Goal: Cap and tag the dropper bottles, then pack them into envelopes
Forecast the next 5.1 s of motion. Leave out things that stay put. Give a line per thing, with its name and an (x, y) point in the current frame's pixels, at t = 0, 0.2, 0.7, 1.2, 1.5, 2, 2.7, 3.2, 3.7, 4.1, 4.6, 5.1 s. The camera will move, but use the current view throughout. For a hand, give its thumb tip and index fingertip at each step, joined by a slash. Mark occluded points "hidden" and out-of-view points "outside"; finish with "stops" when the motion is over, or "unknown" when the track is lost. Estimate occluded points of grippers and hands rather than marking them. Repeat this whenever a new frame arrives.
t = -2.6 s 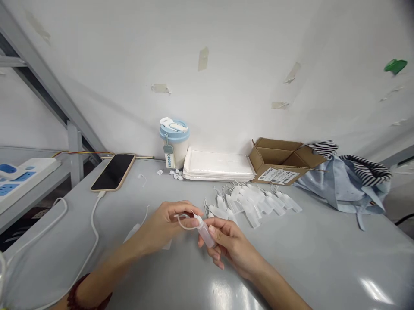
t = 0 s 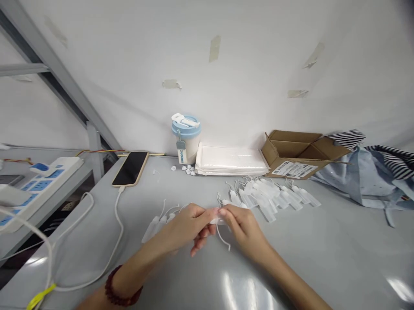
translucent plastic dropper bottle: (218, 218) (228, 221) (229, 220) (232, 225) (232, 231) (241, 214) (251, 205) hidden hidden hidden hidden hidden
translucent plastic dropper bottle: hidden hidden hidden hidden hidden hidden (184, 231) (184, 231) (186, 231) (205, 227) (222, 222) (229, 215)
white needle-tip cap: hidden hidden hidden hidden hidden hidden hidden (183, 178) (182, 183) (195, 193) (210, 200) (208, 201)
left hand: (222, 210)/(212, 238) (227, 217)/(218, 242) (229, 210)/(223, 238) (231, 226)/(220, 250) (228, 220)/(222, 250) (210, 201)/(206, 220) unknown
right hand: (220, 211)/(223, 232) (224, 203)/(236, 228) (233, 209)/(227, 219) (236, 212)/(232, 222) (233, 215)/(237, 236) (244, 200)/(248, 220) (246, 200)/(250, 204) (212, 217)/(210, 216) (186, 222)/(190, 217) (204, 221)/(204, 219) (223, 208)/(213, 215) (229, 201)/(220, 208)

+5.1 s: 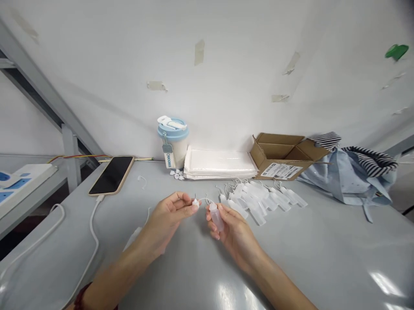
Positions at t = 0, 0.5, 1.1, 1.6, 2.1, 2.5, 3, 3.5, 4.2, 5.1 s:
translucent plastic dropper bottle: (217, 218) (213, 222) (214, 225) (212, 227) (214, 231) (218, 240) (216, 230) (213, 218) (213, 220) (212, 225)
white needle-tip cap: (195, 203) (206, 207) (208, 215) (206, 222) (207, 228) (209, 232) (210, 228) (202, 216) (203, 219) (198, 225)
left hand: (198, 203)/(189, 203) (208, 207)/(207, 205) (207, 209)/(207, 214) (208, 217)/(208, 228) (210, 221)/(192, 240) (212, 232)/(212, 239) (213, 229)/(212, 240) (205, 210)/(202, 225) (206, 220)/(204, 228) (204, 227)/(207, 233)
right hand: (217, 203)/(208, 210) (211, 207)/(205, 217) (211, 211)/(210, 226) (210, 218)/(216, 237) (210, 224)/(216, 246) (213, 229)/(218, 240) (215, 217)/(219, 234) (214, 221)/(207, 216) (216, 208)/(217, 225) (217, 221)/(207, 226)

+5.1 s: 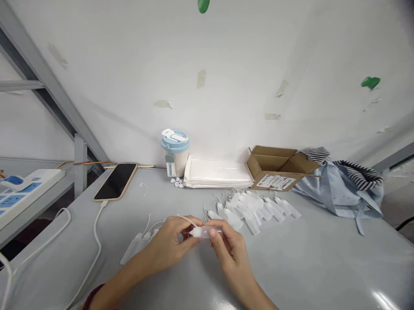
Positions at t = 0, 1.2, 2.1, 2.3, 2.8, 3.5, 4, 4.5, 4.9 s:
translucent plastic dropper bottle: (208, 232) (240, 210) hidden hidden hidden hidden hidden hidden hidden
translucent plastic dropper bottle: hidden (160, 244) (164, 243) (166, 242) (168, 241) (175, 240) (199, 243) (202, 243) (210, 226)
white needle-tip cap: hidden hidden (170, 202) (172, 207) (173, 207) (169, 208) (173, 213) (178, 213) (185, 205)
left hand: (201, 235)/(203, 240) (187, 190)/(188, 184) (173, 203)/(177, 197) (172, 208)/(179, 202) (172, 208)/(177, 202) (170, 207)/(179, 203) (171, 213)/(179, 211) (179, 215)/(184, 211) (185, 202)/(184, 201)
right hand: (212, 229)/(204, 233) (235, 206)/(233, 204) (164, 241)/(169, 238) (164, 243)/(169, 233) (169, 236)/(172, 240) (174, 241)/(178, 244) (191, 242)/(198, 246) (195, 233)/(197, 243) (211, 214)/(203, 219)

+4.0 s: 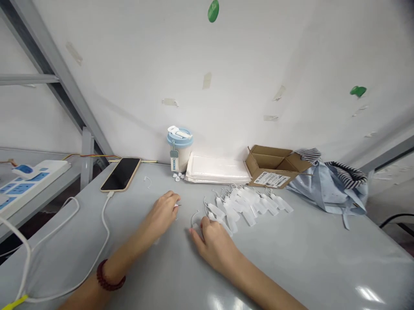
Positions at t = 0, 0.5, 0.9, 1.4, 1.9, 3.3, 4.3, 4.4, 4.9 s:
translucent plastic dropper bottle: (200, 233) (203, 233) (211, 216) (205, 225) (207, 224) (211, 228) (214, 215) stops
white needle-tip cap: (176, 205) (182, 205) (190, 196) (202, 208) (202, 212) (202, 219) (203, 213) stops
left hand: (175, 205)/(182, 203) (183, 206)/(187, 203) (190, 193)/(188, 192) (203, 205)/(203, 204) (201, 208)/(202, 206) (202, 216)/(201, 225) (205, 213)/(196, 230) stops
right hand: (193, 231)/(200, 235) (198, 222)/(199, 231) (213, 204)/(205, 209) (207, 208)/(199, 218) (208, 209)/(200, 218) (209, 205)/(208, 214) (211, 209)/(208, 213) stops

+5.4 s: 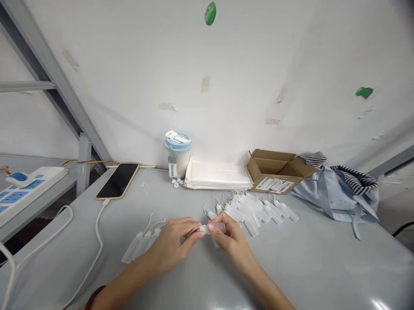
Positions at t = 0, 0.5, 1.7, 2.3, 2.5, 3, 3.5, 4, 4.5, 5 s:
translucent plastic dropper bottle: (216, 228) (240, 205) (239, 214) hidden hidden hidden hidden hidden hidden hidden
translucent plastic dropper bottle: hidden (153, 245) (153, 245) (153, 245) (154, 243) (201, 227) (204, 227) (206, 223) (208, 223) (210, 225)
white needle-tip cap: (203, 229) (231, 199) hidden hidden hidden hidden hidden hidden hidden hidden
white needle-tip cap: hidden hidden (170, 196) (162, 190) (160, 189) (189, 206) (201, 210) (200, 213) (202, 216) (203, 216)
left hand: (203, 230)/(195, 248) (170, 189)/(177, 183) (173, 197)/(171, 192) (164, 190)/(163, 188) (163, 189)/(160, 189) (191, 203)/(189, 203) (204, 208)/(201, 209) (203, 212)/(201, 213) (205, 214)/(202, 214) (205, 215)/(202, 214)
right hand: (208, 223)/(214, 231) (234, 203)/(238, 205) (236, 207)/(237, 208) (148, 266)/(157, 234) (156, 256)/(155, 235) (202, 238)/(201, 207) (210, 235)/(207, 208) (211, 235)/(200, 216) (206, 231)/(204, 213) (211, 229)/(207, 213)

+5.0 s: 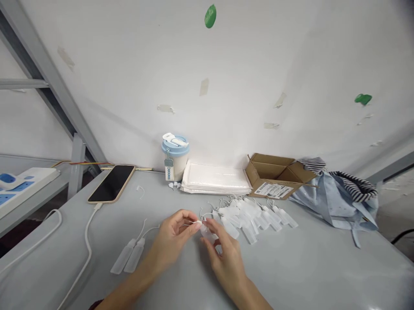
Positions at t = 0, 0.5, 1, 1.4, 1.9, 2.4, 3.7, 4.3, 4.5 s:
white needle-tip cap: (199, 224) (200, 229) (201, 229) (199, 230) (199, 235) stops
left hand: (201, 222)/(198, 221) (203, 229)/(202, 226) (205, 227)/(201, 241) (204, 231)/(198, 247) (206, 230)/(193, 255) (205, 223)/(193, 253) (204, 233)/(194, 251) (204, 233)/(194, 252) (204, 233)/(201, 243)
right hand: (207, 237)/(204, 220) (209, 237)/(204, 226) (210, 238)/(205, 229) (211, 238)/(204, 232) (211, 240)/(202, 238) (208, 239)/(201, 233) (203, 240)/(197, 240) (204, 240)/(198, 239) (205, 241)/(200, 239)

